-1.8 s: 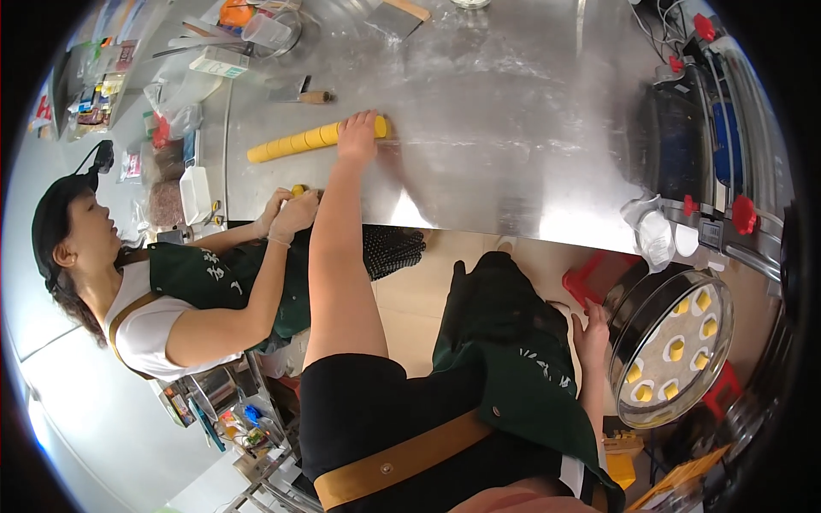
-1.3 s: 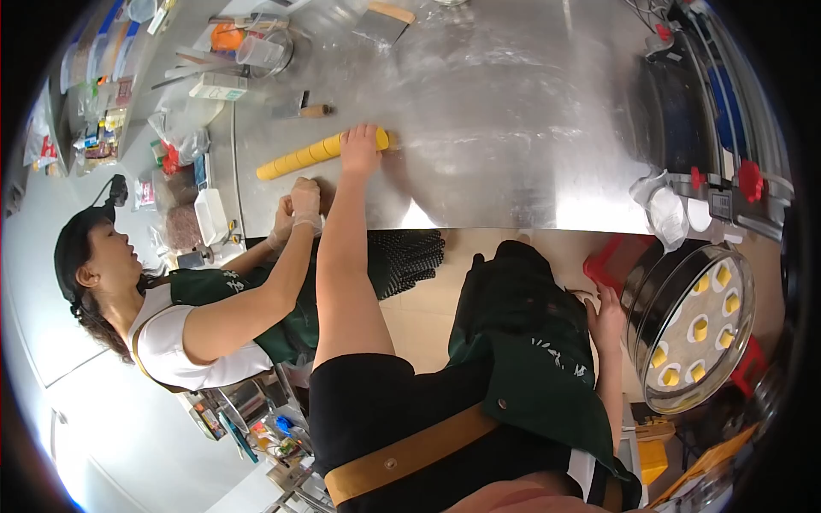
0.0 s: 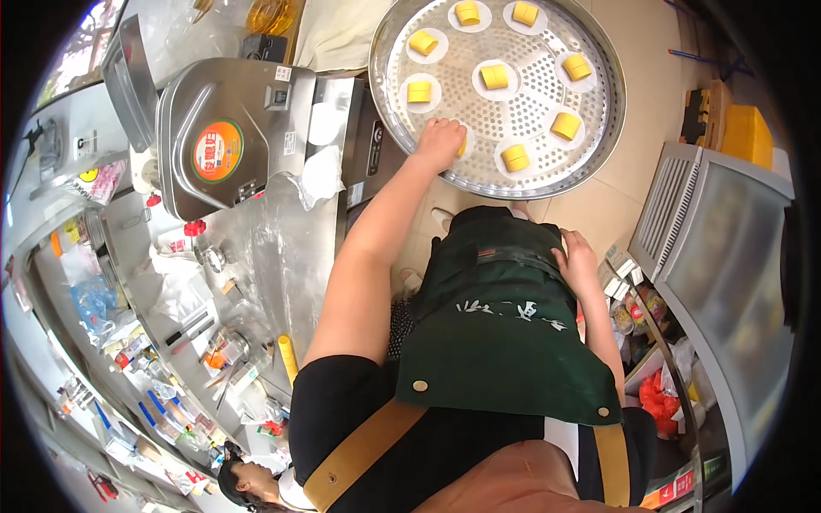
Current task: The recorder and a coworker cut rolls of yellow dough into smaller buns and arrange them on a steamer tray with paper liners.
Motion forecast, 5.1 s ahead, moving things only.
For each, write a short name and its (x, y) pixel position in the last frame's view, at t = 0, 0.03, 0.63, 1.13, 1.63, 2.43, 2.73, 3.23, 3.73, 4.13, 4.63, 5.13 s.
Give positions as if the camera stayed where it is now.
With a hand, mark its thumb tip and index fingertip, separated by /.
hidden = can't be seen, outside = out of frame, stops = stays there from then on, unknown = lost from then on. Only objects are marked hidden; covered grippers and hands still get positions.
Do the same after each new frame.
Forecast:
perforated metal steamer tray: (498, 87) (498, 87) (498, 87) (498, 87) (498, 87) (495, 84) (495, 82) (499, 70) (579, 34) (682, 29) hidden hidden
round white paper liner: (468, 144) (468, 144) (468, 144) (461, 137) (463, 135) (452, 136) stops
left hand: (453, 145)/(461, 138) (453, 144)/(460, 138) (445, 158)/(435, 130) (464, 153)/(448, 128) (469, 150)/(448, 126) (474, 187)/(467, 186) (461, 185)/(456, 175) (447, 187)/(447, 177) (500, 147)/(495, 138) (606, 104)/(602, 99) (638, 5)/(637, 6) unknown

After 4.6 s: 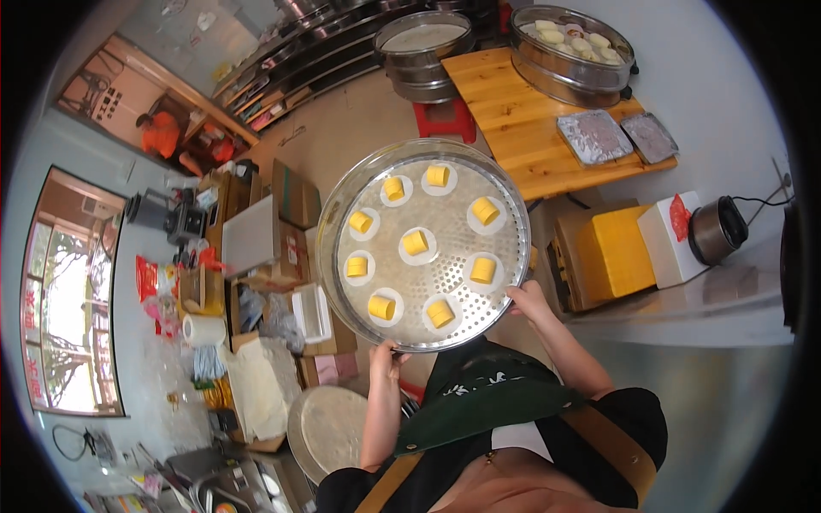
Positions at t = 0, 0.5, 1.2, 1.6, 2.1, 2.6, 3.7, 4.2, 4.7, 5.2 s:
perforated metal steamer tray: (422, 245) (412, 120) (417, 43) (416, 31) (419, 29) (420, 29) (405, 1) hidden hidden hidden
left hand: (394, 342)/(397, 338) (369, 199)/(374, 198) (382, 84)/(387, 87) (381, 64)/(385, 68) (384, 63)/(387, 67) (384, 63)/(385, 71) (453, 157)/(458, 159) (474, 293)/(478, 294) (422, 460)/(426, 459) (341, 497)/(342, 497)
right hand: (507, 289)/(504, 292) (480, 168)/(481, 176) (463, 60)/(463, 65) (449, 45)/(448, 53) (451, 48)/(451, 57) (449, 51)/(453, 65) (380, 143)/(401, 143) (285, 291)/(295, 311) (315, 355)/(304, 370) (328, 383)/(315, 381)

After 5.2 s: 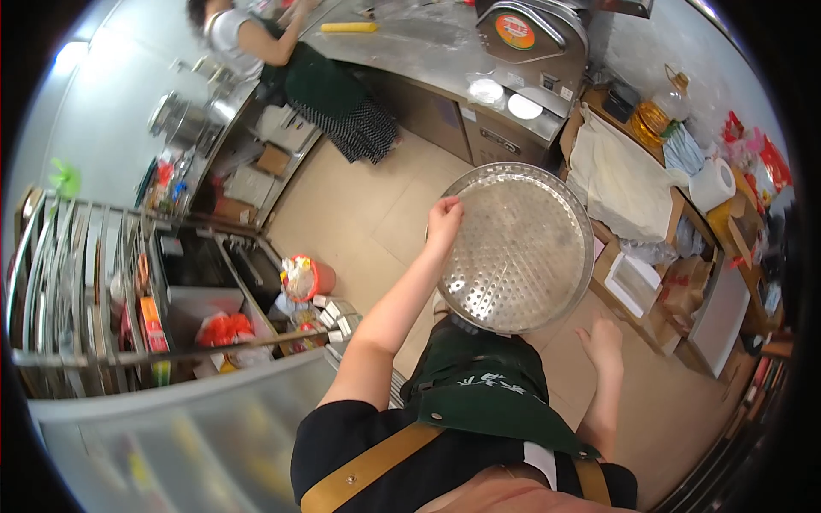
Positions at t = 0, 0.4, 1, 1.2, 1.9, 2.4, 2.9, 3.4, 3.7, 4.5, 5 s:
stack of white paper liners: (523, 106) (523, 106) (527, 114) (530, 117) (502, 275) (528, 290) (525, 304) (536, 295) (540, 287) (531, 315) (529, 314)
round white paper liner: hidden hidden hidden hidden hidden (525, 270) (546, 214) stops
left hand: (461, 205)/(460, 200) (515, 119)/(510, 114) (523, 114)/(519, 113) (527, 123)/(523, 122) (490, 274)/(489, 272) (511, 275)/(509, 275) (530, 212)/(527, 212) (530, 241)/(532, 242) (529, 275)/(527, 282) (542, 248)/(541, 248) (543, 248)/(541, 245)
right hand: (579, 334)/(592, 318) (492, 396)/(510, 396) (439, 391)/(457, 395) (454, 385)/(472, 388) (503, 290)/(501, 289) (522, 304)/(522, 303) (520, 319)/(518, 318) (530, 309)/(529, 307) (531, 303)/(531, 302) (524, 326)/(524, 325) (522, 326)/(522, 325)

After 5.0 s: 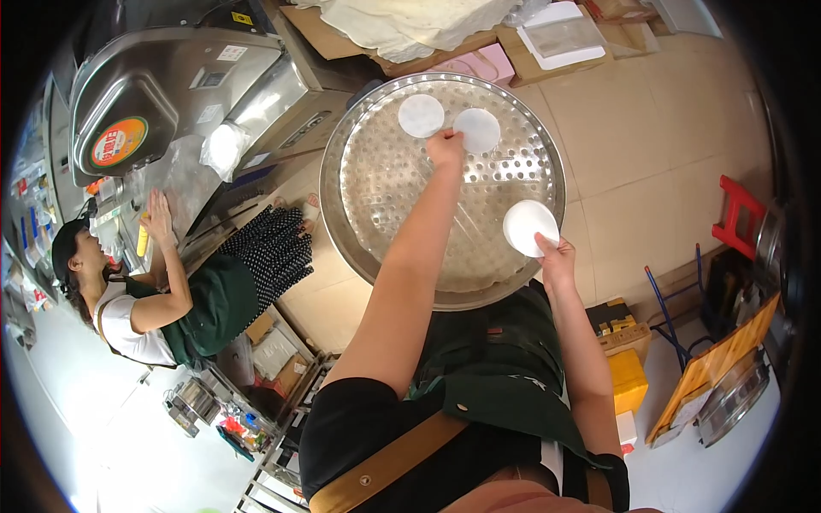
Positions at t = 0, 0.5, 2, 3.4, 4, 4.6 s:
stack of white paper liners: (531, 228) (534, 223) (548, 233) (540, 239) (539, 272) (553, 271)
round white paper liner: hidden hidden (543, 229) (511, 176) stops
round white paper liner: hidden hidden hidden hidden (529, 264) (506, 232)
left hand: (462, 135)/(458, 133) (506, 202)/(512, 206) (526, 221)/(524, 220) (515, 234)/(518, 233) (511, 264)/(511, 264) (487, 227)/(485, 226)
right hand: (538, 235)/(537, 230) (541, 230)/(539, 226) (551, 239)/(551, 230) (547, 249)/(545, 239) (542, 278)/(540, 271) (558, 278)/(557, 271)

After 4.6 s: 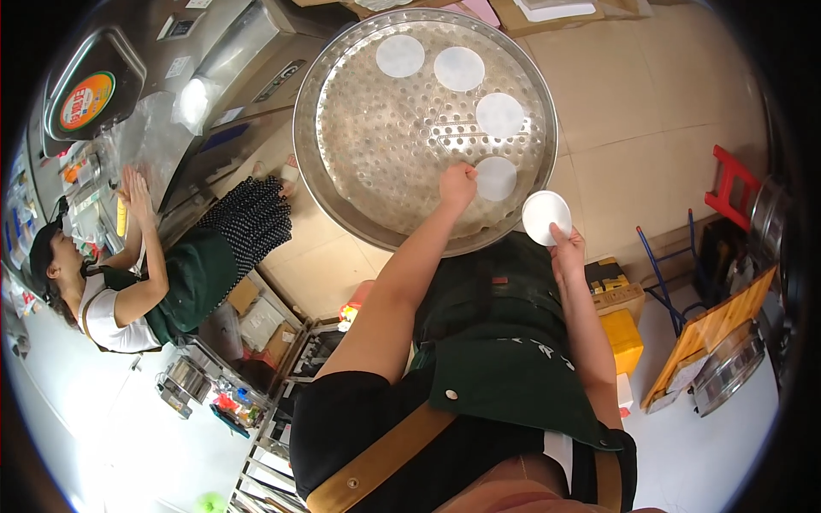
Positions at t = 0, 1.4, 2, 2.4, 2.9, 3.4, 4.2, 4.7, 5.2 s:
stack of white paper liners: (546, 218) (533, 204) (527, 205) (526, 205) (524, 205) (526, 204) (509, 215) (523, 205) (521, 199)
left hand: (474, 173)/(473, 172) (342, 119)/(329, 112) (356, 80)/(344, 64) (358, 69)/(354, 65) (354, 70)/(351, 64) (373, 122)/(357, 108) (436, 208)/(438, 186) (436, 203)/(429, 174) (426, 199)/(404, 168)
right hand: (552, 225)/(551, 218) (539, 207)/(537, 200) (535, 208)/(532, 203) (533, 210)/(531, 204) (532, 210)/(528, 205) (535, 209)/(532, 203) (516, 221)/(511, 214) (530, 212)/(527, 205) (530, 207)/(527, 200)

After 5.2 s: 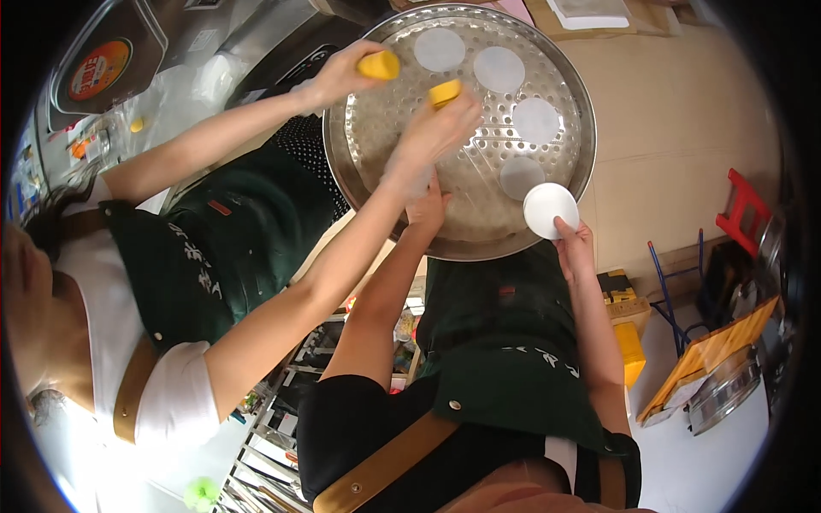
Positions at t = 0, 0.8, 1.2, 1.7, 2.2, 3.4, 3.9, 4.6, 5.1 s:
stack of white paper liners: (552, 210) (531, 217) (535, 205) (529, 207) (521, 197) (499, 202) (500, 216) (547, 224) (546, 232)
round white paper liner: hidden (521, 213) (451, 157) (397, 90) stops
round white paper liner: hidden hidden hidden hidden hidden hidden (475, 211) (442, 195) (442, 196)
left hand: (453, 199)/(434, 165) (504, 214)/(506, 213) (434, 159)/(434, 159) (382, 99)/(380, 101) (477, 183)/(481, 178) (443, 190)/(444, 186) (463, 215)/(464, 215) (425, 204)/(425, 205) (518, 230)/(523, 231)
right hand: (560, 220)/(557, 212) (538, 222)/(533, 213) (542, 213)/(539, 206) (537, 213)/(535, 206) (528, 205)/(526, 195) (507, 206)/(503, 199) (509, 220)/(504, 215) (552, 229)/(549, 221) (551, 239)/(546, 231)

